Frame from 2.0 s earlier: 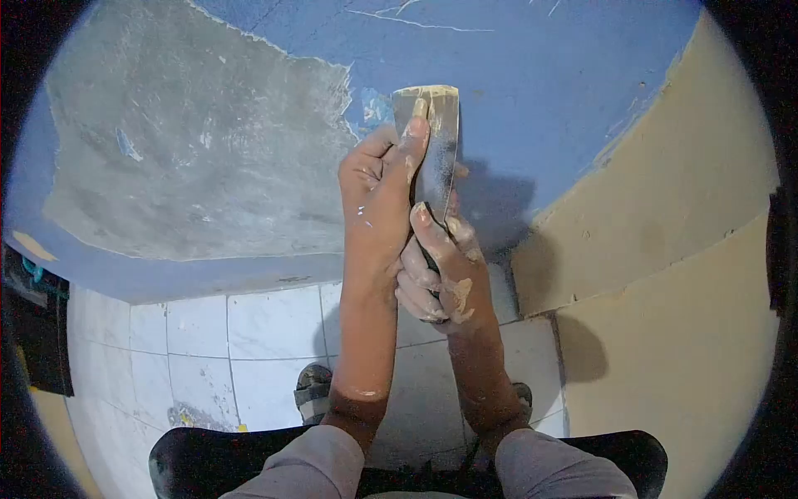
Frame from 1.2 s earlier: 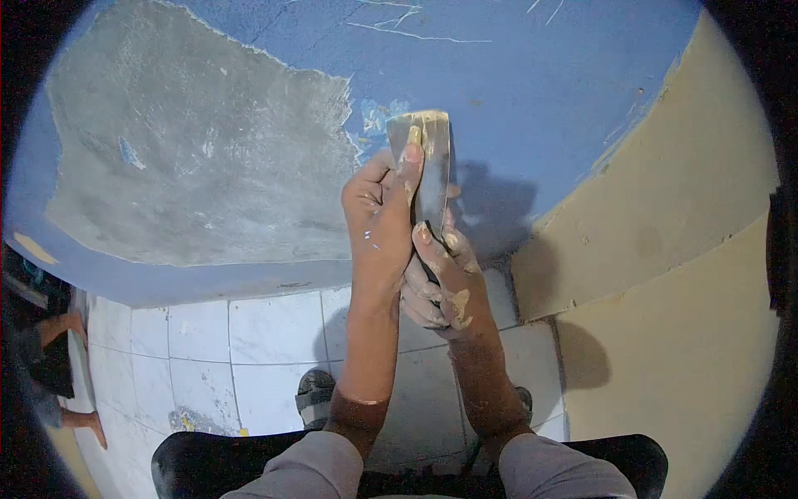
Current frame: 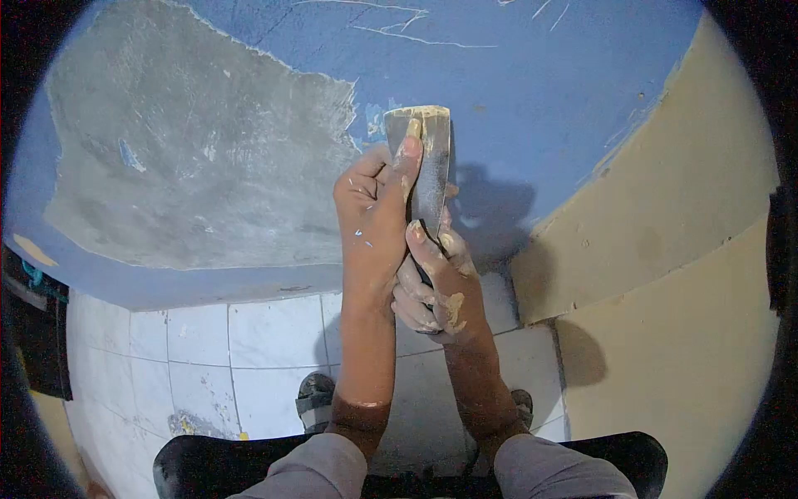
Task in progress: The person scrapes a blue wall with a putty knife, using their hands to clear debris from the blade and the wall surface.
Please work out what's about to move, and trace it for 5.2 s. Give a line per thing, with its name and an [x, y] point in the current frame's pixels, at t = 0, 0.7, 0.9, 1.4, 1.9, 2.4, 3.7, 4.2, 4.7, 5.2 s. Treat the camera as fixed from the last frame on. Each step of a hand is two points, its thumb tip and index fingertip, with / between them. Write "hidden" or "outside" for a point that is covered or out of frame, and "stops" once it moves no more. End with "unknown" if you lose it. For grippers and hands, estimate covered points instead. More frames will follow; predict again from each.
metal putty knife with black handle: [428, 203] [423, 208] [423, 200] [426, 192] [420, 203] [419, 185] [425, 203] [434, 192] [438, 181] [414, 184]
left hand: [416, 140]/[430, 157] [408, 149]/[425, 164] [411, 136]/[427, 154] [415, 119]/[430, 143] [409, 143]/[424, 161] [412, 123]/[424, 141] [417, 137]/[430, 158] [431, 128]/[438, 151] [436, 112]/[445, 138] [389, 103]/[406, 121]
right hand: [410, 230]/[405, 210] [410, 235]/[410, 256] [411, 228]/[409, 249] [414, 218]/[403, 230] [413, 231]/[401, 243] [397, 209]/[394, 236] [427, 223]/[397, 246] [419, 214]/[416, 250] [429, 207]/[421, 247] [428, 229]/[394, 214]

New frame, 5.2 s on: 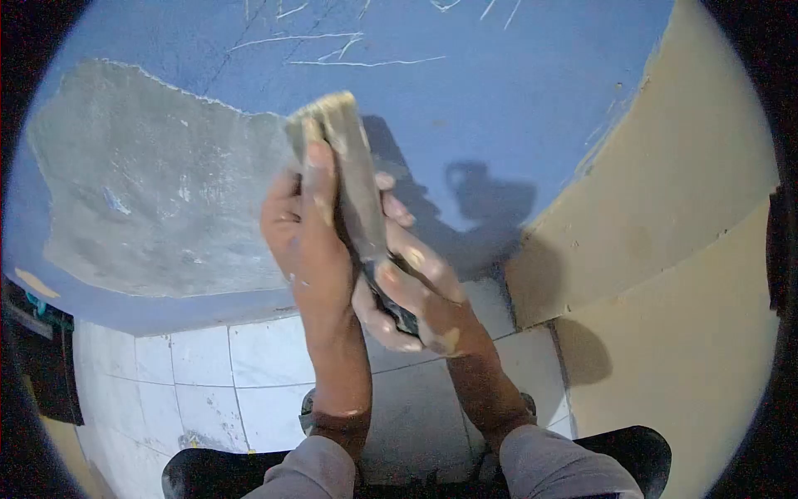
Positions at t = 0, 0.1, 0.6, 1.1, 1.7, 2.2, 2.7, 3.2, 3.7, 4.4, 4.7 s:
metal putty knife with black handle: [362, 217] [396, 235] [410, 227] [361, 189] [396, 222] [285, 204] [390, 218] [389, 202] [384, 201] [372, 228] [359, 224]
left hand: [324, 140]/[351, 152] [362, 164]/[384, 163] [386, 176]/[408, 165] [314, 112]/[357, 114] [365, 145]/[397, 150] [235, 140]/[278, 135] [364, 158]/[388, 174] [360, 136]/[381, 159] [329, 135]/[354, 145] [344, 164]/[357, 172] [323, 152]/[337, 192]
right hand: [377, 262]/[350, 246] [411, 277]/[377, 240] [415, 254]/[395, 222] [358, 244]/[352, 195] [385, 253]/[372, 240] [294, 253]/[285, 243] [382, 249]/[382, 273] [376, 240]/[370, 235] [360, 240]/[353, 238] [401, 266]/[365, 236] [390, 255]/[355, 231]

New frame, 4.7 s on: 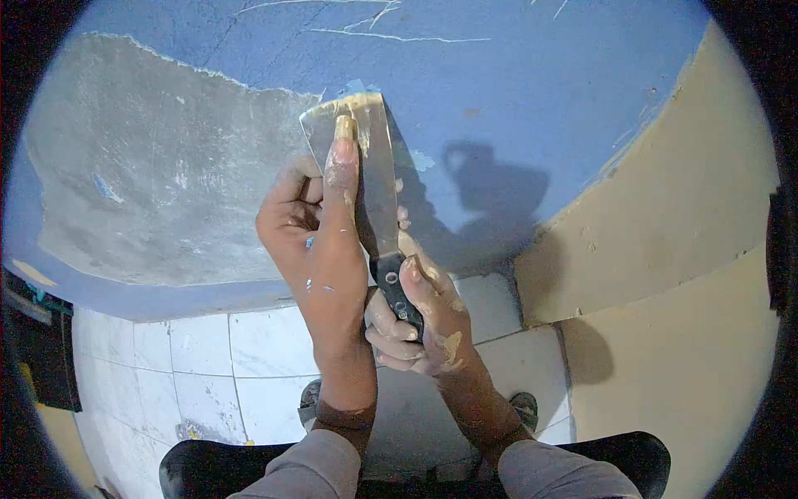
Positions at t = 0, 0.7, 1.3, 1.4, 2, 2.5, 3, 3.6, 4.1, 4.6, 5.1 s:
metal putty knife with black handle: [380, 221] [382, 215] [320, 258] [335, 268] [390, 249] [387, 254] [382, 254] [389, 216] [380, 253] [385, 214] [382, 253]
left hand: [342, 136]/[357, 183] [344, 129]/[360, 141] [234, 209]/[267, 206] [230, 221]/[257, 221] [365, 223]/[380, 212] [369, 214]/[389, 209] [369, 213]/[391, 214] [369, 172]/[385, 158] [368, 211]/[386, 216] [373, 163]/[395, 172] [370, 210]/[391, 206]
right hand: [414, 256]/[372, 226] [409, 243]/[369, 245] [364, 299]/[344, 262] [374, 313]/[351, 291] [403, 274]/[377, 276] [404, 282]/[380, 282] [401, 280]/[371, 292] [415, 253]/[380, 226] [394, 277]/[370, 289] [407, 252]/[370, 235] [400, 281]/[367, 276]

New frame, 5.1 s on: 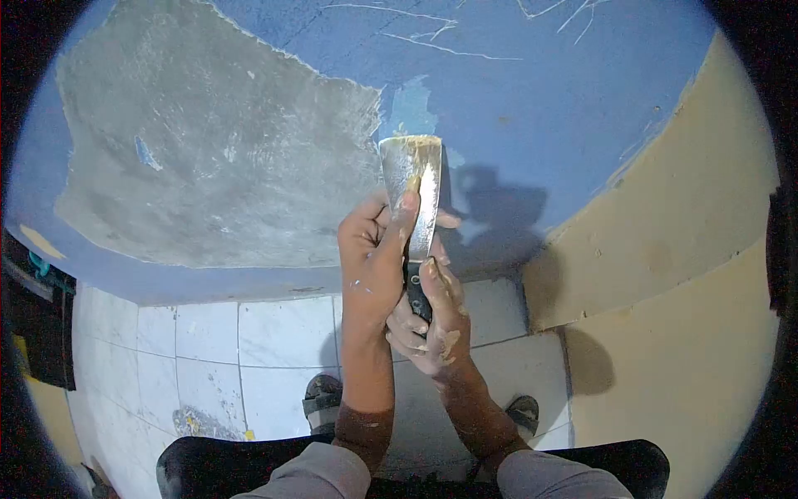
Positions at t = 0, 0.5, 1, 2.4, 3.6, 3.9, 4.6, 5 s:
metal putty knife with black handle: [419, 235] [424, 220] [440, 184] [428, 213] [455, 166] [461, 247] [454, 250] [447, 244]
left hand: [415, 194]/[430, 194] [418, 164]/[434, 180] [438, 122]/[456, 133] [421, 160]/[441, 171] [466, 95]/[474, 117] [462, 269]/[463, 221] [415, 204]/[440, 196] [360, 212]/[447, 188]
right hand: [431, 262]/[400, 257] [439, 250]/[404, 259] [457, 219]/[413, 228] [444, 245]/[412, 253] [484, 202]/[427, 217] [484, 276]/[444, 271] [473, 270]/[450, 254] [462, 272]/[439, 258]

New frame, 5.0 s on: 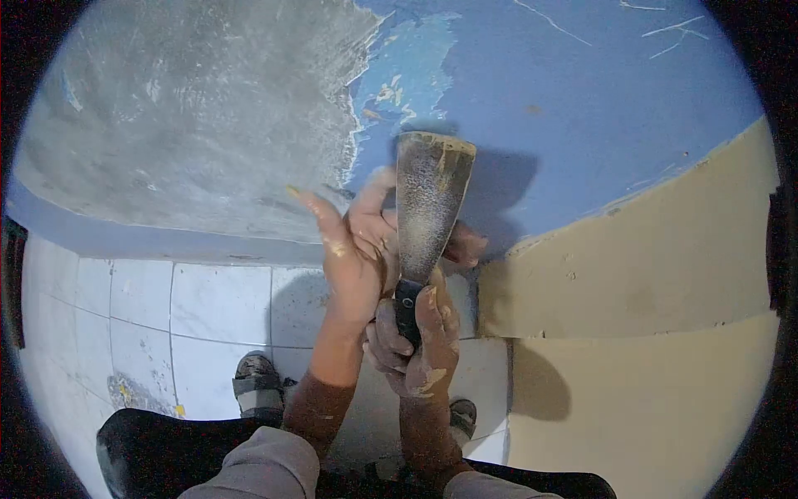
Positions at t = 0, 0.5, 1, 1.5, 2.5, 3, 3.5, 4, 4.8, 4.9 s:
metal putty knife with black handle: [419, 249] [433, 250] [442, 244] [437, 240] [432, 242] [424, 243] [424, 241] [418, 209] [418, 243] [420, 244]
left hand: [311, 191]/[433, 178] [433, 198]/[457, 196] [440, 194]/[466, 194] [438, 180]/[462, 183] [425, 190]/[461, 203] [426, 186]/[457, 199] [432, 181]/[461, 199] [425, 119]/[461, 136] [416, 191]/[451, 215] [417, 195]/[449, 217]
right hand: [431, 287]/[403, 260] [436, 285]/[416, 265] [455, 274]/[439, 256] [447, 269]/[424, 235] [437, 277]/[434, 294] [428, 277]/[417, 288] [434, 268]/[421, 231] [429, 253]/[411, 246] [421, 276]/[421, 289] [422, 281]/[422, 293]

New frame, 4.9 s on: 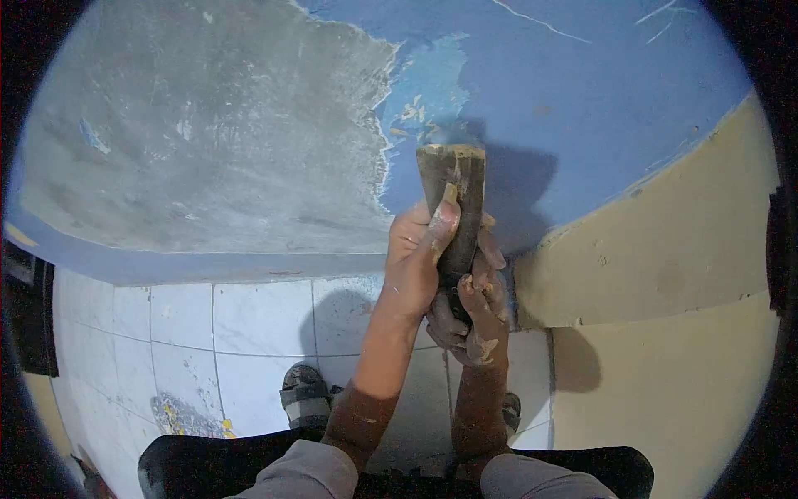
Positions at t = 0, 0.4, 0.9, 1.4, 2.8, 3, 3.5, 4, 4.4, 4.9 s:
metal putty knife with black handle: [456, 246] [454, 250] [455, 245] [457, 241] [455, 247] [452, 247] [457, 242] [440, 200] [457, 258] [450, 243]
left hand: [450, 202]/[480, 218] [446, 202]/[481, 221] [453, 198]/[480, 206] [455, 191]/[482, 209] [453, 197]/[477, 210] [445, 199]/[477, 210] [453, 188]/[482, 205] [411, 117]/[456, 130] [452, 207]/[479, 221] [442, 191]/[473, 214]
right hand: [461, 280]/[461, 292] [455, 285]/[454, 293] [461, 279]/[455, 287] [464, 271]/[452, 281] [460, 274]/[452, 286] [456, 279]/[448, 290] [464, 271]/[461, 294] [443, 262]/[430, 254] [458, 290]/[457, 302] [453, 275]/[445, 291]

